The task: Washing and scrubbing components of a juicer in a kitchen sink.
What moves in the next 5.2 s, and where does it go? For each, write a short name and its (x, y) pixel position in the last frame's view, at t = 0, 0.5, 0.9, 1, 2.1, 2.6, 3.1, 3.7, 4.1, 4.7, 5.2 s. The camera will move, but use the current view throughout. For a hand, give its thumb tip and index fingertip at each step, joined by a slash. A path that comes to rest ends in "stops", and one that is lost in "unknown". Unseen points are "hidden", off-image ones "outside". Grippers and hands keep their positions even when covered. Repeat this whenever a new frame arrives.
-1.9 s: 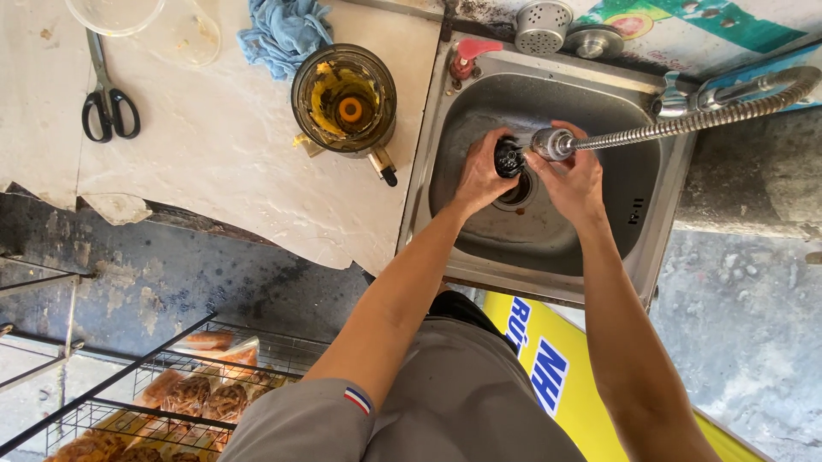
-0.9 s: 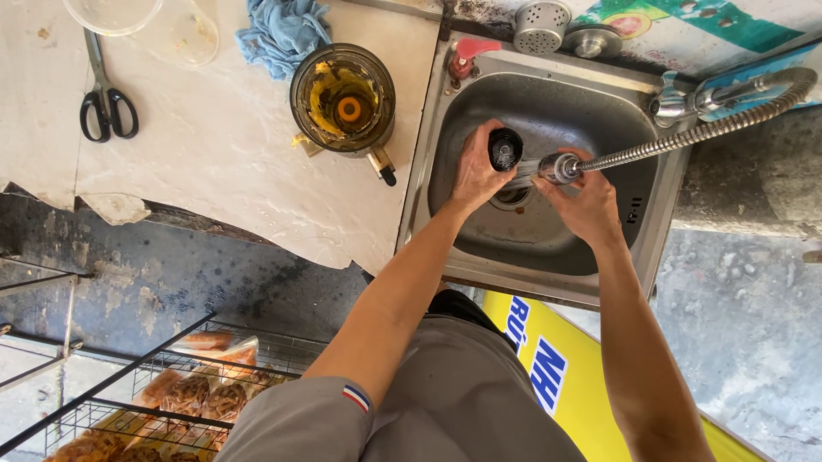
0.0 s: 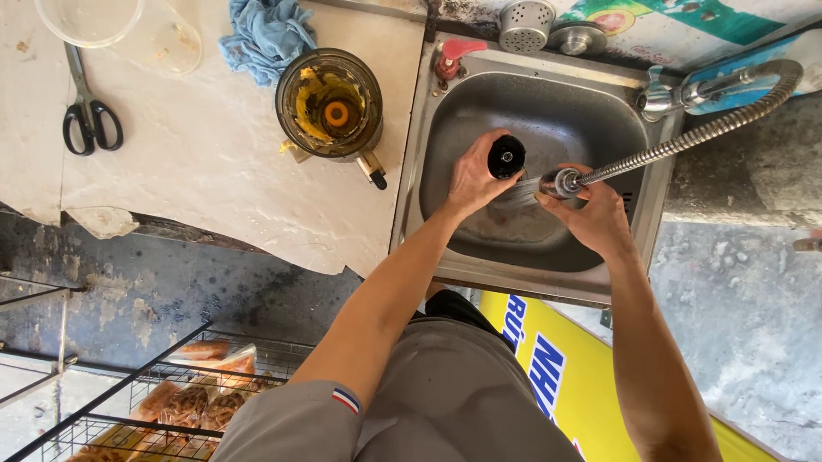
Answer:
black juicer auger: (506, 157) (478, 151) (492, 189) (499, 197) (277, 230) (325, 228) (325, 235) (325, 248) (325, 264) (325, 264) hidden
chrome faucet spray head on flexible hose: (560, 184) (539, 180) (536, 173) (537, 177) hidden hidden hidden (644, 201) stops
juicer strainer basket: (329, 100) (329, 100) (329, 100) (329, 100) (329, 100) (329, 100) (329, 100) (388, 105) (378, 107) (548, 178) (535, 186)
translucent juicer bowl with orange hub and spout: (333, 110) (333, 110) (333, 110) (333, 110) (333, 110) (333, 110) (333, 110) (333, 110) (383, 131) (404, 118) (404, 118)
left hand: (520, 173)/(505, 133) (487, 133)/(474, 149) (479, 161)/(492, 180) (490, 173)/(501, 192) (246, 224)/(251, 227) (326, 217)/(319, 210) (297, 257)/(292, 256) (401, 216)/(312, 128) (438, 150)/(322, 71) (481, 181)/(477, 161) (512, 164)/(540, 165)
right hand: (539, 199)/(558, 171) (517, 199)/(531, 167) (515, 192)/(536, 159) (517, 192)/(537, 159) unknown

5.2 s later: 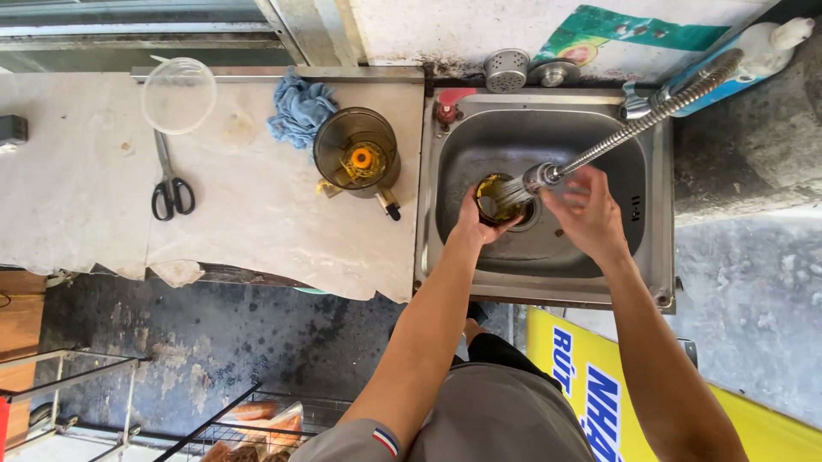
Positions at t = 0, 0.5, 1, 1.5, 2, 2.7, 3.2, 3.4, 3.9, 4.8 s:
chrome faucet spray head on flexible hose: (542, 177) (547, 160) (534, 165) (529, 176) (537, 157) (529, 174) stops
juicer strainer basket: (498, 199) (494, 194) (504, 193) (498, 188) (485, 177) (490, 175) (479, 177) (486, 179) (489, 182) (482, 179)
left hand: (478, 185)/(502, 183) (480, 175)/(504, 175) (499, 165)/(525, 169) (493, 162)/(510, 167) (511, 190)/(482, 157) (500, 185)/(487, 153) (500, 189)/(469, 156) (504, 193)/(473, 157) (509, 196)/(479, 166) (498, 194)/(467, 160)
right hand: (546, 196)/(570, 175) (538, 165)/(543, 148) (533, 167)/(535, 150) (539, 174)/(539, 157) (533, 160)/(538, 143) (496, 194)/(503, 180) (525, 198)/(523, 195) (543, 205)/(544, 182) (496, 187)/(502, 179) (528, 192)/(545, 146)

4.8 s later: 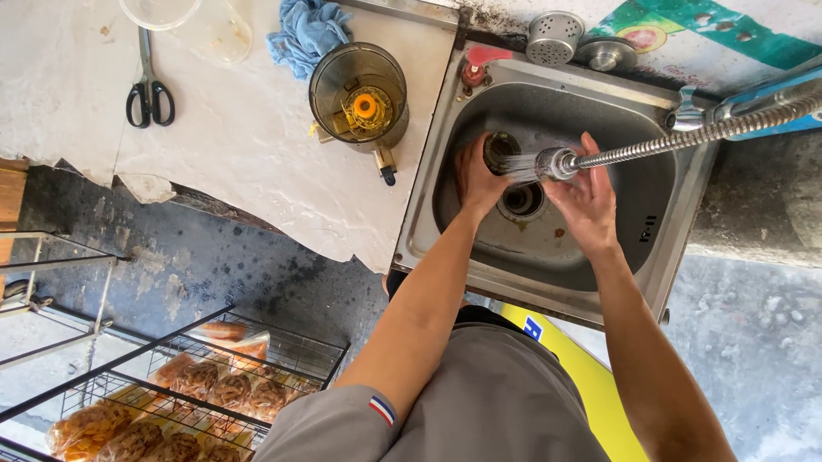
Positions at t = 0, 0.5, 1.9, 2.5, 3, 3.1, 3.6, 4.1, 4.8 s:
chrome faucet spray head on flexible hose: (556, 164) (550, 141) (549, 166) (544, 155) (555, 157) stops
left hand: (514, 177)/(489, 132) (519, 180)/(501, 134) (476, 143)/(516, 162) (483, 144)/(524, 160) (483, 138)/(519, 154) (482, 138)/(514, 151) (489, 143)/(515, 156) (488, 143)/(515, 154) (510, 162)/(483, 139)
right hand: (547, 188)/(581, 138) (546, 145)/(556, 124) (547, 167)/(551, 147) (542, 159)/(547, 140) (539, 169)/(563, 146) (531, 188)/(548, 177) (494, 167)/(500, 164) (496, 169)/(506, 165) (559, 199)/(568, 175)

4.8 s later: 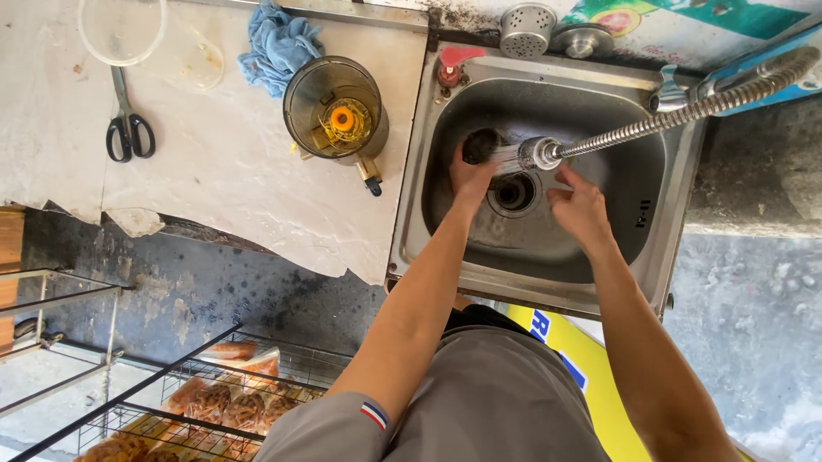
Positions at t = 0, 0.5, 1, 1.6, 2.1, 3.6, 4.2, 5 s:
juicer strainer basket: (480, 146) (484, 164) (492, 161) (506, 159) (475, 153) (463, 161) (475, 165) (465, 171)
blue cloth: (279, 49) (279, 49) (279, 49) (458, 114) (490, 229) (485, 187) (495, 199) (486, 165)
left hand: (498, 158)/(469, 137) (454, 125)/(453, 122) (318, 120)/(319, 104) (480, 146)/(465, 124) (476, 141)/(481, 158) (461, 137)/(469, 163) (472, 145)/(474, 172) (466, 145)/(464, 154)
right hand: (549, 192)/(556, 166) (487, 180)/(486, 177) (506, 152)/(494, 152) (518, 157)/(500, 156) (493, 172)/(493, 167) (493, 154)/(503, 149) (500, 155)/(502, 151) (494, 169)/(507, 139)

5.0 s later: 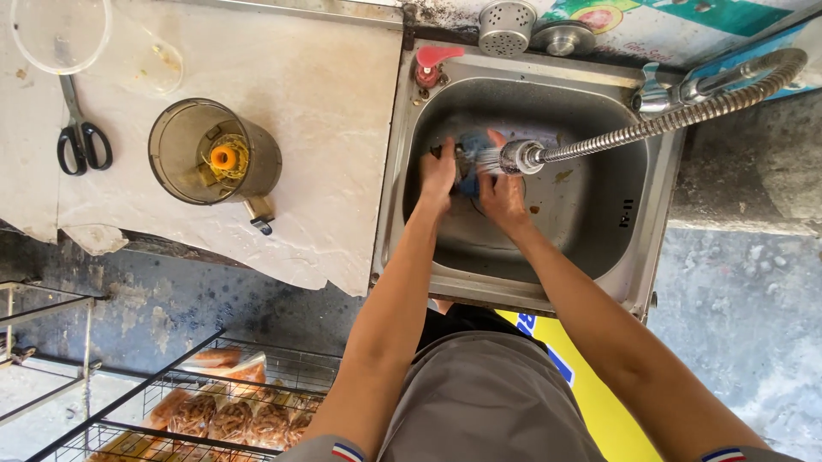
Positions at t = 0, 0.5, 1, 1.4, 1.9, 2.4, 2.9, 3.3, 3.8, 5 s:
juicer strainer basket: (452, 164) (461, 155) (462, 151) (452, 160) (455, 155) (459, 161) (458, 149) (468, 148) (477, 156) (481, 143)
blue cloth: (474, 159) (490, 184) (494, 162) (476, 169) (485, 167) (481, 172) (546, 193) (523, 199) (485, 203) (487, 201)
left hand: (453, 137)/(451, 146) (464, 134)/(459, 151) (467, 134)/(463, 151) (453, 133)/(454, 155) (461, 142)/(460, 159) (453, 142)/(454, 156) (470, 152)/(438, 150) (482, 158)/(462, 134) (492, 146)/(498, 149) (498, 144)/(474, 149)
right hand: (482, 162)/(495, 130) (489, 149)/(500, 127) (490, 134)/(503, 113) (481, 154)/(489, 129) (480, 138)/(495, 125) (485, 155)/(495, 134) (564, 158)/(547, 168) (541, 171)/(527, 171) (488, 173)/(482, 162) (484, 184)/(478, 175)

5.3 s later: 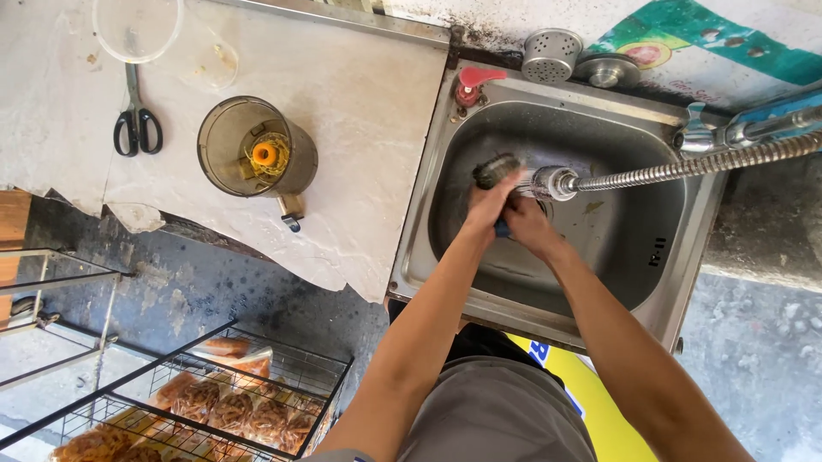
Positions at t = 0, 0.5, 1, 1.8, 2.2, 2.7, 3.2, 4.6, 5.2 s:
chrome faucet spray head on flexible hose: (555, 184) (555, 184) (555, 184) (555, 184) (555, 184) (555, 184) (555, 184) (537, 196) (542, 192)
juicer strainer basket: (497, 173) (497, 177) (511, 198) (489, 191) (504, 217) (396, 85) (318, 64) (330, 67) (330, 67)
translucent juicer bowl with orange hub and spout: (257, 149) (257, 149) (257, 149) (257, 149) (257, 149) (257, 149) (257, 149) (505, 183) (502, 189)
blue cloth: (502, 227) (545, 201) (529, 212) (517, 204) (526, 217) (552, 202) (539, 215) (536, 233) (536, 233)
left hand: (518, 172)/(508, 168) (519, 198)/(482, 162) (519, 221)/(496, 168) (498, 224)/(473, 187) (492, 220)/(489, 186) (426, 118)/(349, 76) (312, 68)/(228, 19) (483, 206)/(484, 161) (472, 183)/(482, 160)
right hand: (503, 210)/(494, 201) (552, 187)/(547, 175) (516, 175)/(523, 155) (535, 180)/(529, 173) (523, 174)/(526, 171) (535, 192)/(552, 166) (539, 197)/(556, 165) (539, 191)/(544, 177) (517, 201)/(538, 178)

